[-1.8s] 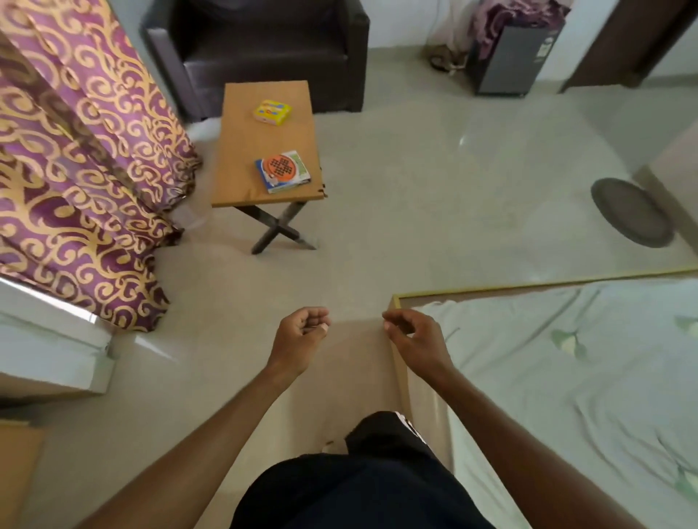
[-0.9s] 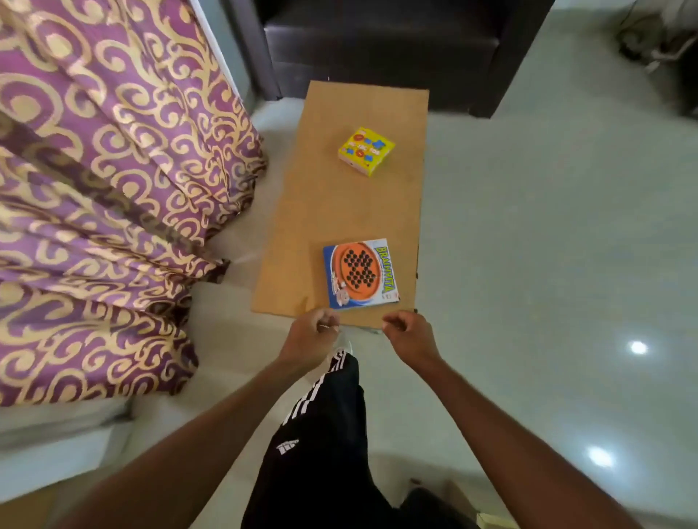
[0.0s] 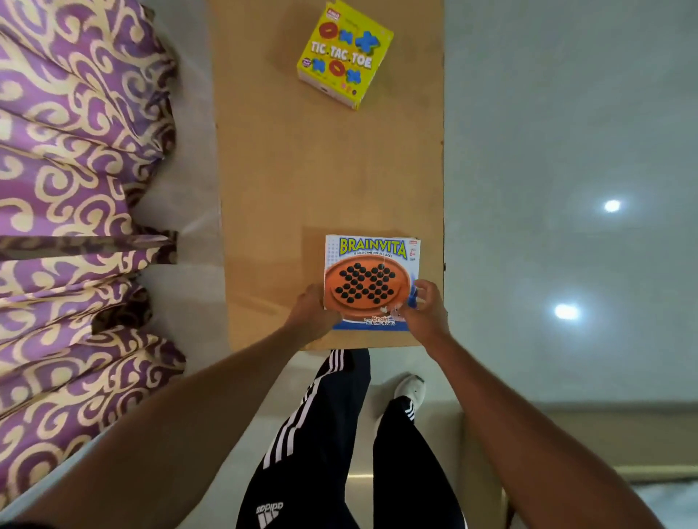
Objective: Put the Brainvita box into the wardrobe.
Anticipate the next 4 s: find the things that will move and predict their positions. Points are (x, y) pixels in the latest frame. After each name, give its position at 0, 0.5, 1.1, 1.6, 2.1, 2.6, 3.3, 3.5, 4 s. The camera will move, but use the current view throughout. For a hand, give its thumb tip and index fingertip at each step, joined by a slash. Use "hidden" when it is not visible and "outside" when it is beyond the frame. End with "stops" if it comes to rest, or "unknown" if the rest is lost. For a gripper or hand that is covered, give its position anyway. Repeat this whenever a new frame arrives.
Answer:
Brainvita box: (371, 282) (363, 313) outside outside outside outside outside outside outside
left hand: (340, 318)/(343, 304) (335, 349)/(324, 329) outside outside outside outside outside outside outside
right hand: (392, 305)/(408, 289) (399, 324)/(402, 309) outside outside outside outside outside outside outside

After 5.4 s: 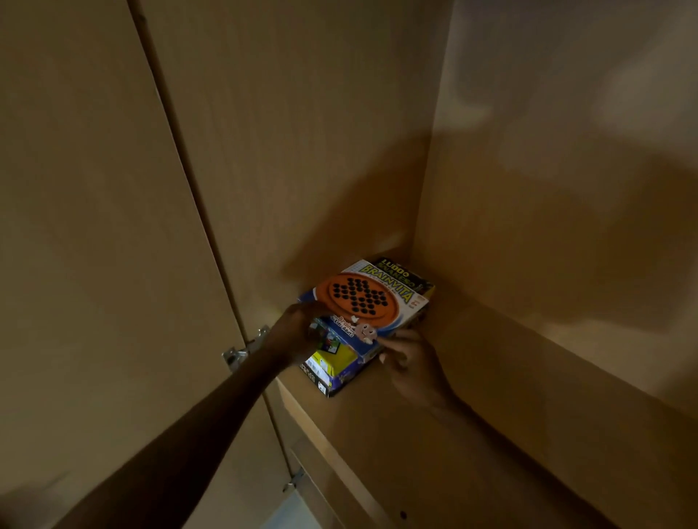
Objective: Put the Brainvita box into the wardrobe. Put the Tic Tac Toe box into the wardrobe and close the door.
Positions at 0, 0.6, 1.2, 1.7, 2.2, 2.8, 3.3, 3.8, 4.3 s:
left hand: (318, 330)/(335, 314) outside unknown
right hand: (382, 353)/(378, 333) (276, 518)/(260, 497) unknown

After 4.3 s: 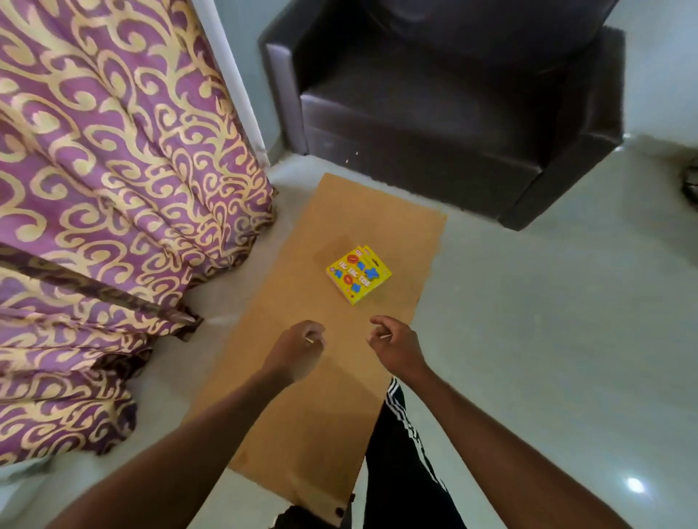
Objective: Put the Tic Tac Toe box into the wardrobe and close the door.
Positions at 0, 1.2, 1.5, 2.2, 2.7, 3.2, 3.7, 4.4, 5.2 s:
yellow Tic Tac Toe box: (358, 274) (328, 367) outside outside hidden hidden hidden hidden hidden
left hand: (319, 345)/(325, 337) (322, 393)/(304, 386) outside outside unknown
right hand: (370, 338)/(369, 321) (361, 374)/(333, 353) outside outside unknown

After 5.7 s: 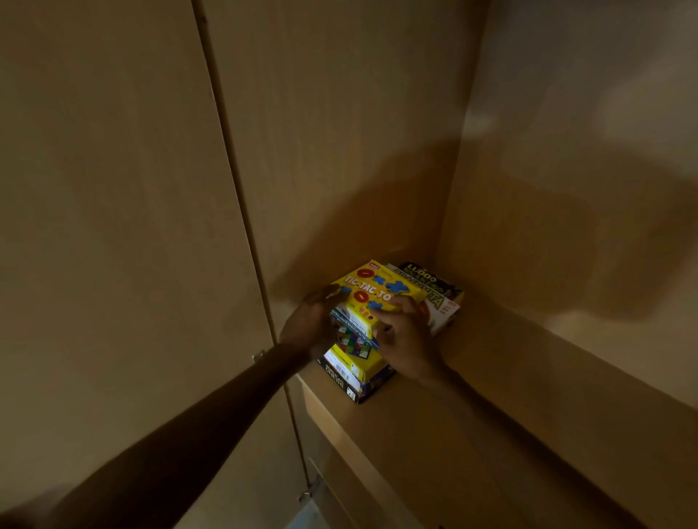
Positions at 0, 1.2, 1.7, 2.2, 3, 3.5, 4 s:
left hand: (329, 324)/(346, 292) outside unknown
right hand: (380, 328)/(372, 308) outside unknown

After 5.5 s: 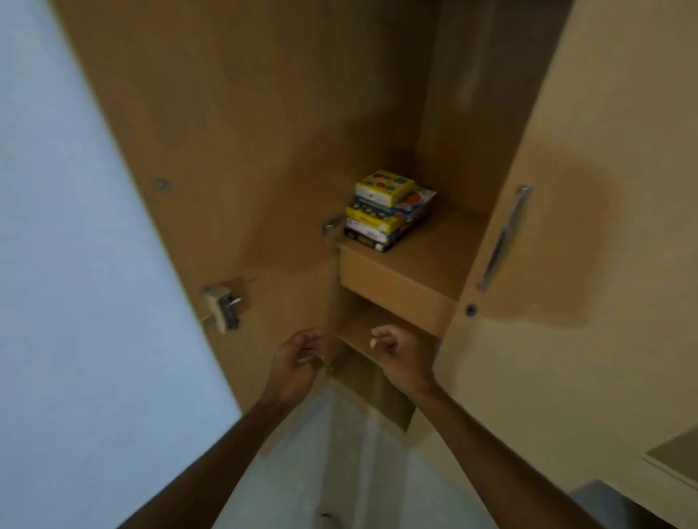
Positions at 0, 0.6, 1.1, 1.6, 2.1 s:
wooden wardrobe door with latch and poster: (234, 185) (193, 150) (246, 170) (358, 175) (400, 151)
left hand: (315, 363)/(322, 339) (142, 261)/(140, 233) (205, 249)/(204, 249) (365, 260)/(369, 261) (441, 237)/(449, 239)
right hand: (375, 340)/(367, 335) (183, 267)/(181, 260) (229, 292)/(251, 264) (373, 290)/(390, 273) (453, 243)/(501, 220)

